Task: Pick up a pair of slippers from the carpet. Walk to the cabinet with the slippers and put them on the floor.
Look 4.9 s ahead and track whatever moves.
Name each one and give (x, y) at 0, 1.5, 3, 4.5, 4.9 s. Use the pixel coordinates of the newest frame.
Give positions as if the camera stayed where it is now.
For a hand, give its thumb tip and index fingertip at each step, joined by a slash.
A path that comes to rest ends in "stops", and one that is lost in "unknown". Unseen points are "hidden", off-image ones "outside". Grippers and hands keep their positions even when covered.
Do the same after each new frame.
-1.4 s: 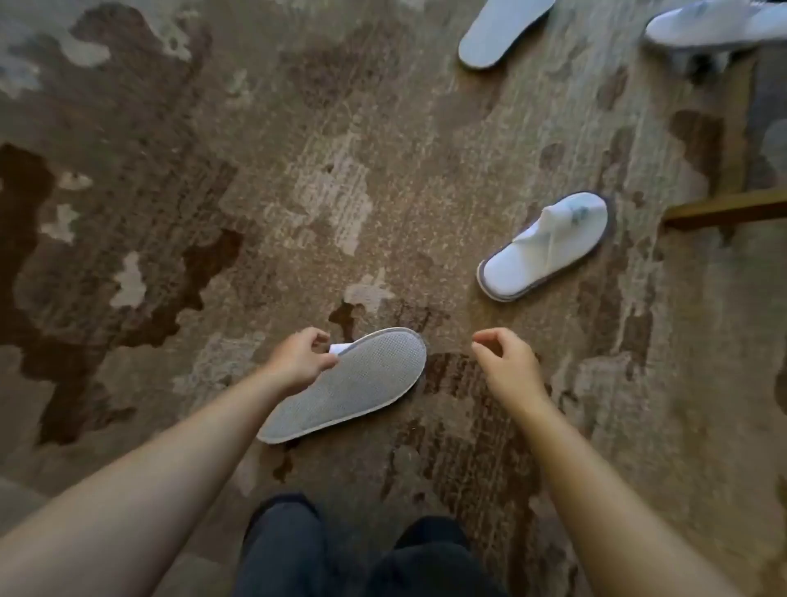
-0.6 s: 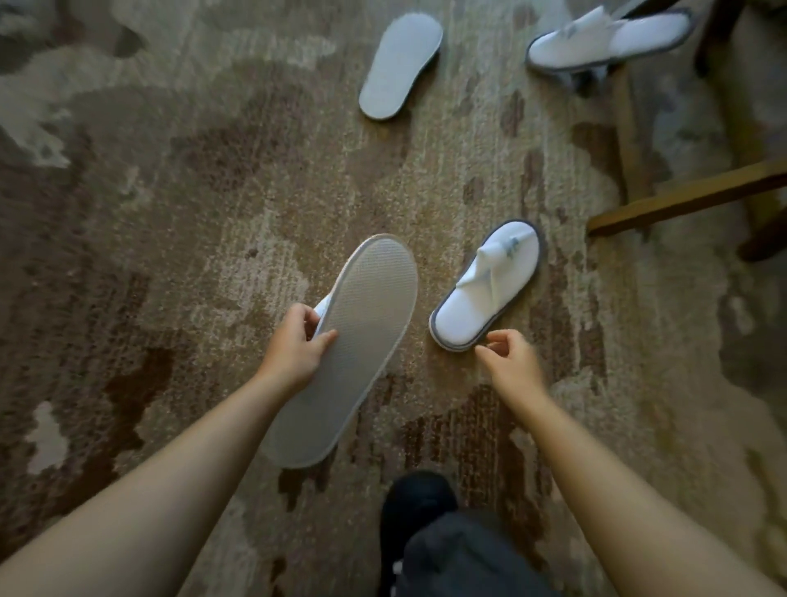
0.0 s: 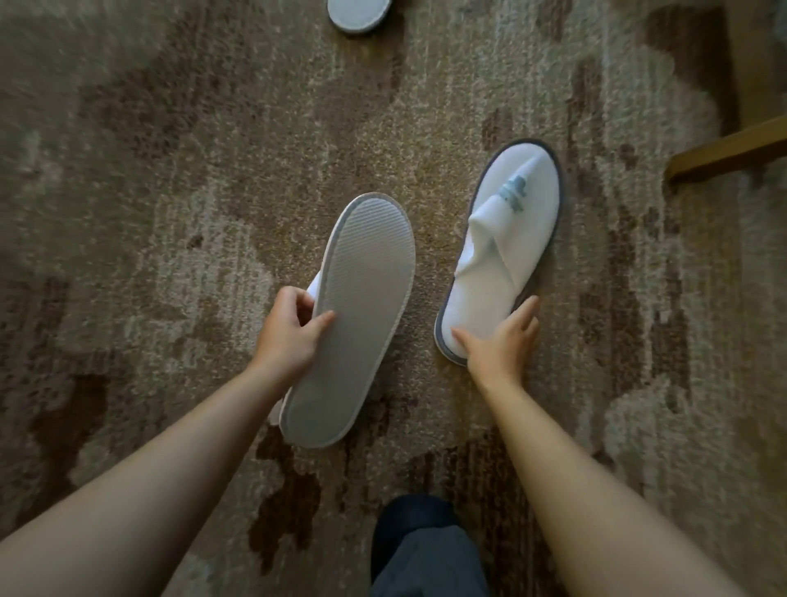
white slipper with grey trim: (502, 250) hidden hidden hidden outside

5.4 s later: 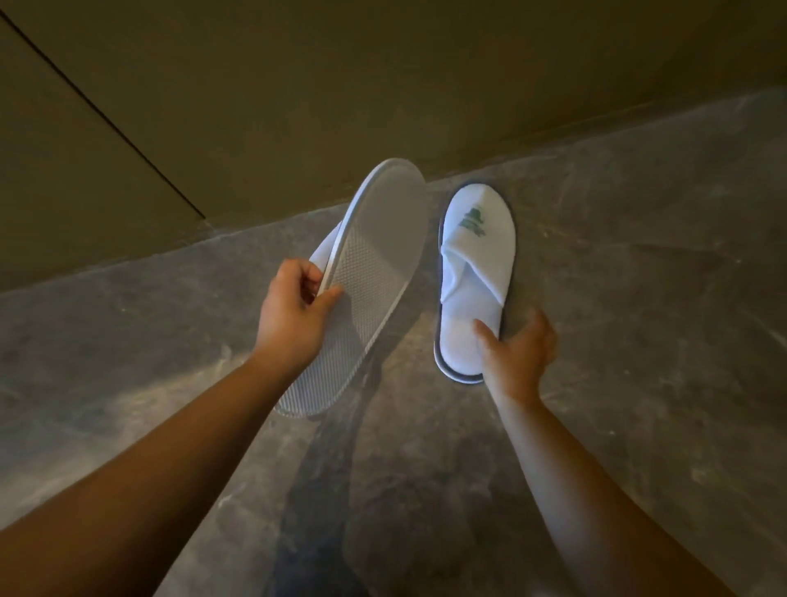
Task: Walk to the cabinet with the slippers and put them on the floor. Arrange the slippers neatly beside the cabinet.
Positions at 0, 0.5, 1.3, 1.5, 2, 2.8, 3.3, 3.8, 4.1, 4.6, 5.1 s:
white slipper with grey trim: (359, 286) (388, 328) (288, 343) (258, 356) (215, 346) (175, 352) (167, 355) (167, 354) (169, 359) (174, 369) (174, 369)
white slipper with grey trim: (475, 282) (489, 278) (489, 278) (489, 278) (489, 278) (489, 278) (480, 275) (430, 283) (328, 308) (313, 310) (298, 316)
left hand: (334, 280)/(324, 282) (377, 343)/(369, 319) (259, 370)/(248, 363) (230, 383)/(216, 375) (255, 418)/(189, 367) (234, 416)/(158, 381) (251, 421)/(213, 371) (244, 422)/(207, 369) (219, 423)/(188, 372) (229, 440)/(197, 379) (232, 442)/(199, 380)
right hand: (471, 319)/(521, 304) (371, 275)/(464, 243) (307, 327)/(305, 311) (307, 328)/(315, 300) (305, 400)/(319, 336) (298, 401)/(318, 334) (411, 364)/(464, 320) (394, 377)/(447, 328) (304, 411)/(351, 347) (288, 415)/(329, 343) (275, 420)/(319, 350)

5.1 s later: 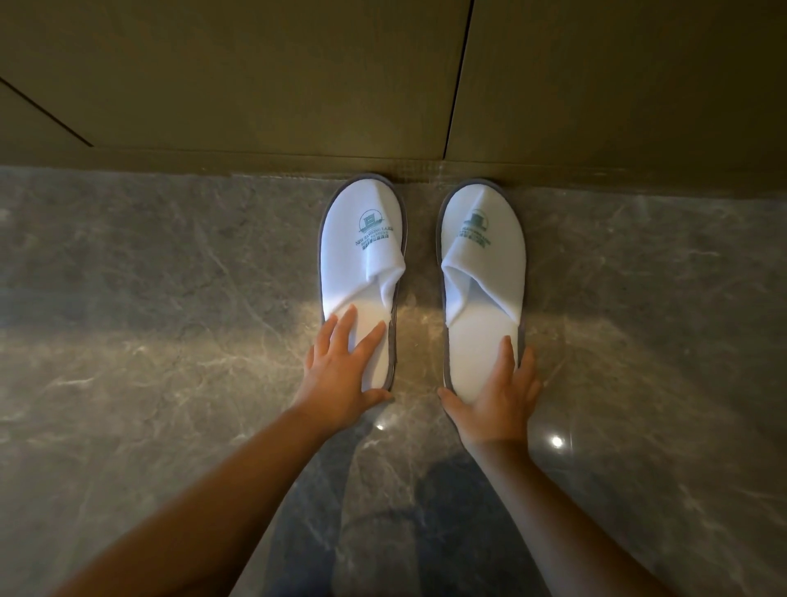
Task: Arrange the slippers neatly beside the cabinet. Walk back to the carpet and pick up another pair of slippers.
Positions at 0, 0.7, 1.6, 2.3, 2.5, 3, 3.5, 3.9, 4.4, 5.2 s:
white slipper with grey trim: (483, 291) (475, 318) stops
left hand: (392, 390)/(378, 317) (320, 372)/(310, 322) unknown
right hand: (436, 387)/(503, 334) (484, 334)/(481, 307) unknown

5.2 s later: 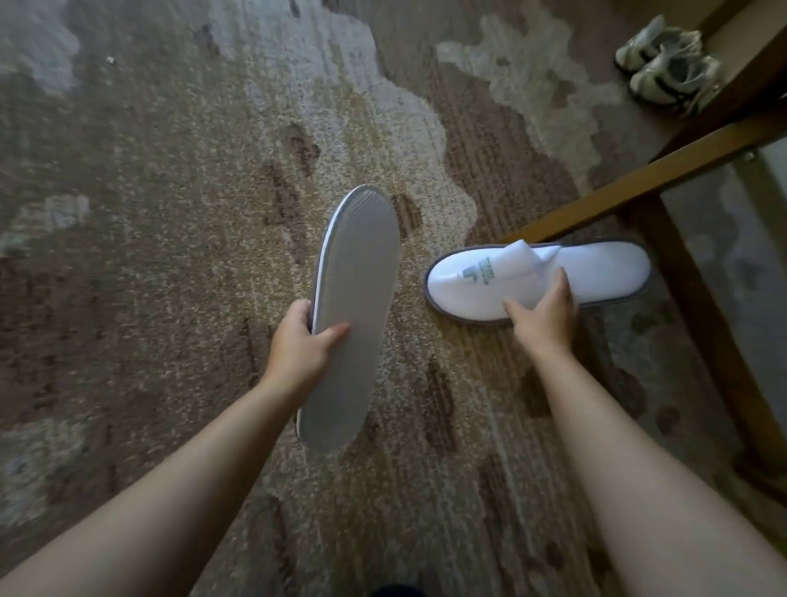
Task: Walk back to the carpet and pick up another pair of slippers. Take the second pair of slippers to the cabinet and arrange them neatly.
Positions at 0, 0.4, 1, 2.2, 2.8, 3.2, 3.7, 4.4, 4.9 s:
white slipper with green logo: (536, 279) (493, 330) hidden hidden hidden hidden hidden hidden hidden
right hand: (504, 298)/(556, 267) (496, 298)/(510, 317) unknown

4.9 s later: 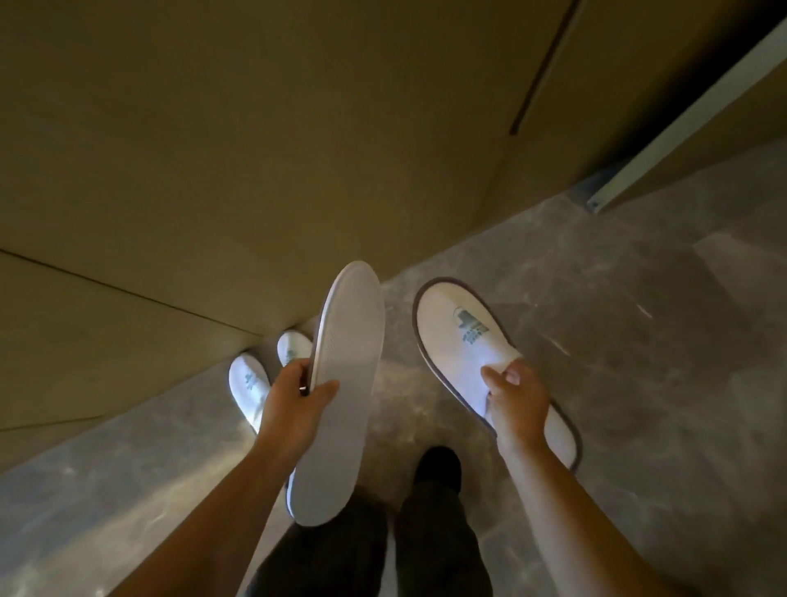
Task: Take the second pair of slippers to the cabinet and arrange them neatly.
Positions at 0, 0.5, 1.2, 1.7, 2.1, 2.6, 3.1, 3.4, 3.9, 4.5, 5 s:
white slipper with partly hidden logo: (338, 393) (375, 347) (409, 332) (389, 350) (381, 348) (415, 325) (421, 319) (426, 315) stops
white slipper with green logo: (489, 369) (453, 348) (466, 326) (466, 326) (466, 326) (466, 326) (466, 326) (466, 326) (469, 324) (410, 326) (358, 355)
left hand: (336, 375)/(327, 369) (375, 341)/(371, 337) (411, 346)/(413, 336) (365, 337)/(357, 330) (371, 335)/(370, 332) (378, 360)/(368, 333) (381, 362)/(370, 334) (394, 361)/(386, 333) (395, 363)/(388, 335) (405, 344)/(398, 333) (359, 369)/(347, 364)
right hand: (482, 363)/(488, 367) (449, 332)/(455, 335) (404, 327)/(414, 320) (400, 329)/(397, 326) (391, 353)/(392, 352) (409, 345)/(430, 328) (412, 361)/(430, 332) (419, 347)/(436, 325) (452, 354)/(482, 340) (425, 353)/(429, 349) (390, 359)/(395, 344)

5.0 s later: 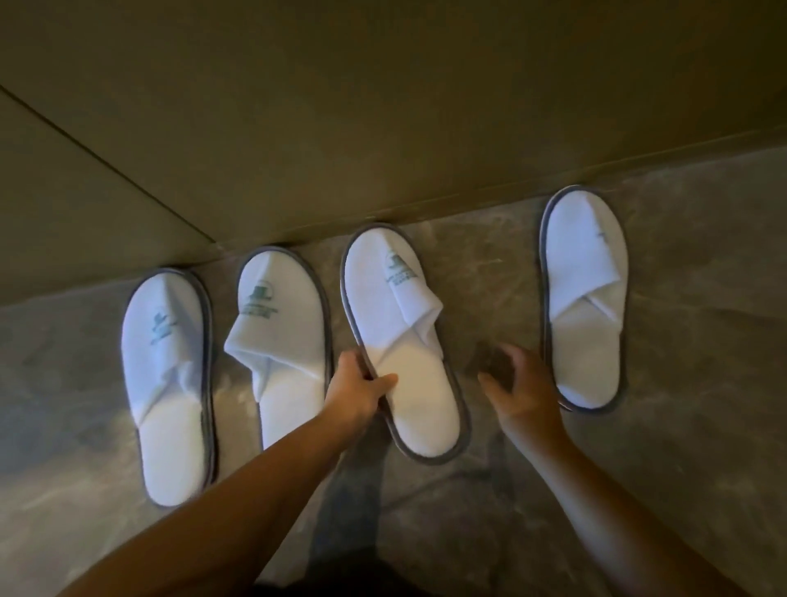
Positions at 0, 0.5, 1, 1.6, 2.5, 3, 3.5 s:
white slipper with partly hidden logo: (584, 298) (584, 298) (584, 298) (584, 298) (573, 297) (525, 308) (522, 308)
left hand: (398, 373)/(374, 354) (423, 430)/(400, 338) (430, 425)/(415, 335) (413, 432)/(410, 354) (429, 424)/(420, 338) stops
right hand: (475, 370)/(493, 339) (459, 391)/(478, 342) (461, 389)/(479, 343) (441, 400)/(449, 343) (531, 372)/(596, 327) (509, 391)/(557, 331) (500, 392)/(553, 336)

